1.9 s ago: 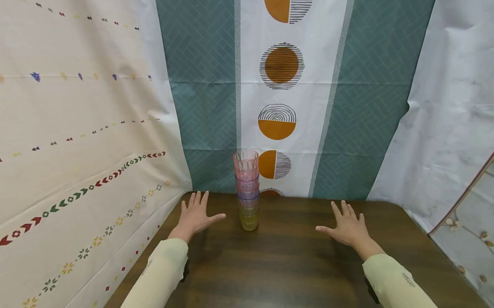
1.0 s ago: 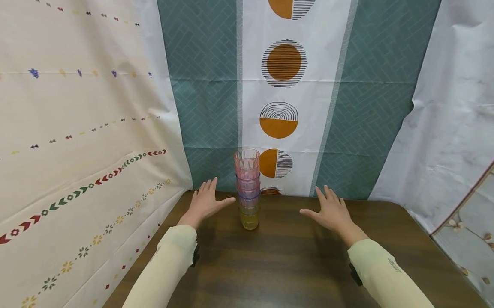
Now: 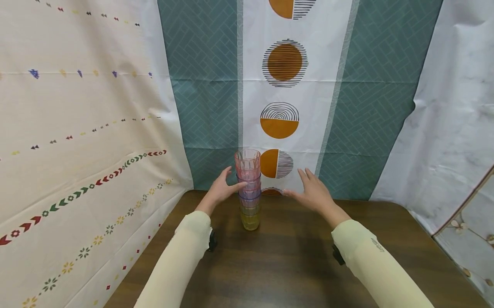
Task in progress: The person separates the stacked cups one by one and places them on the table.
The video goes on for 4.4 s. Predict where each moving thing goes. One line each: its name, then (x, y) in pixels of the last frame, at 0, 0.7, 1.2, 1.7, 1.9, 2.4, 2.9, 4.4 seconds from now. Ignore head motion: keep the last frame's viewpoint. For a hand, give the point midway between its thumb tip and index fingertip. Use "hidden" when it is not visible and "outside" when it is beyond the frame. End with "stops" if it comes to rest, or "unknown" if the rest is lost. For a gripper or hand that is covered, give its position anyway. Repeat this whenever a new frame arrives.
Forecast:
clear pink plastic cup: (248, 164) (248, 164) (248, 164) (248, 164) (248, 164) (248, 164) (249, 164) (271, 151)

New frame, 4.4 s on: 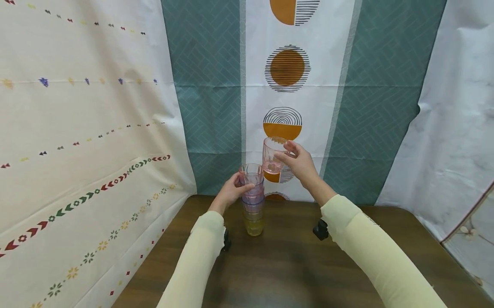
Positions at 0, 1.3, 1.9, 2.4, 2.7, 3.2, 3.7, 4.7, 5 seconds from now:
clear pink plastic cup: (274, 155) (304, 197) (304, 209) (304, 216) (303, 220) (303, 226) stops
right hand: (280, 147) (309, 190) (309, 203) (307, 210) (306, 215) (306, 221) (305, 224) (308, 218) (312, 210)

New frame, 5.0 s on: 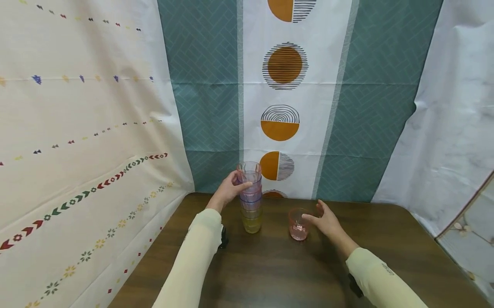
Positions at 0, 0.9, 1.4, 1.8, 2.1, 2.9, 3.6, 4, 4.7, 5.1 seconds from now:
clear pink plastic cup: (249, 175) (249, 175) (249, 175) (249, 175) (250, 175) (249, 175) (254, 163) (267, 163) (288, 176) (298, 189)
right hand: (310, 208) (294, 180) (272, 172) (258, 170) (253, 169) (251, 167) (259, 156) (271, 155) (294, 168) (305, 181)

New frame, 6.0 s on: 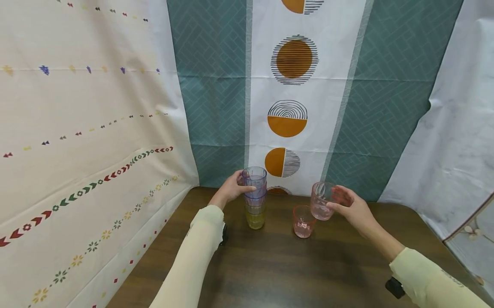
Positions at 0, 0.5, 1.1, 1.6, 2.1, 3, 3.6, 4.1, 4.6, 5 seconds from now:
clear pink plastic cup: (323, 201) (333, 204) (335, 214) (333, 221) stops
right hand: (331, 194) (339, 198) (340, 208) (337, 216) (336, 221) (335, 223) (335, 223) (337, 221) (340, 196) (328, 189)

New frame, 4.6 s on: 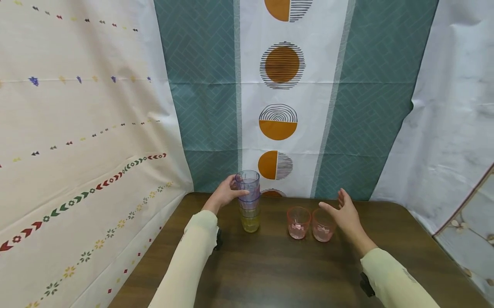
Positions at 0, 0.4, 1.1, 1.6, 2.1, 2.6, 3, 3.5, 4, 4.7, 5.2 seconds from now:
right hand: (331, 195) (319, 189) (290, 190) (279, 187) (269, 183) (261, 183) (255, 181) (250, 179) (249, 179) (249, 177) (250, 171)

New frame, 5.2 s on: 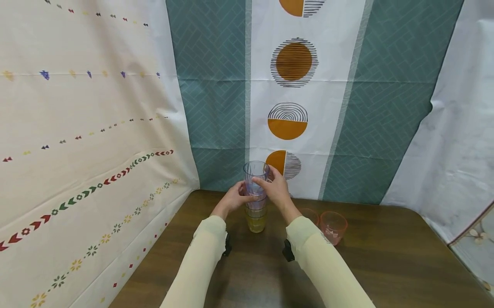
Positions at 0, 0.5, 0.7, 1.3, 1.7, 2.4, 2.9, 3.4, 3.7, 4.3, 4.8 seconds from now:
clear blue plastic cup: (256, 178) (260, 174) (262, 175) (275, 184) (281, 195) (308, 201) (333, 209) (357, 216) (368, 222) (381, 225) (379, 227)
right hand: (258, 171) (262, 167) (264, 168) (280, 176) (286, 186) (315, 195) (342, 203) (368, 211) (378, 216) (392, 224) (389, 226)

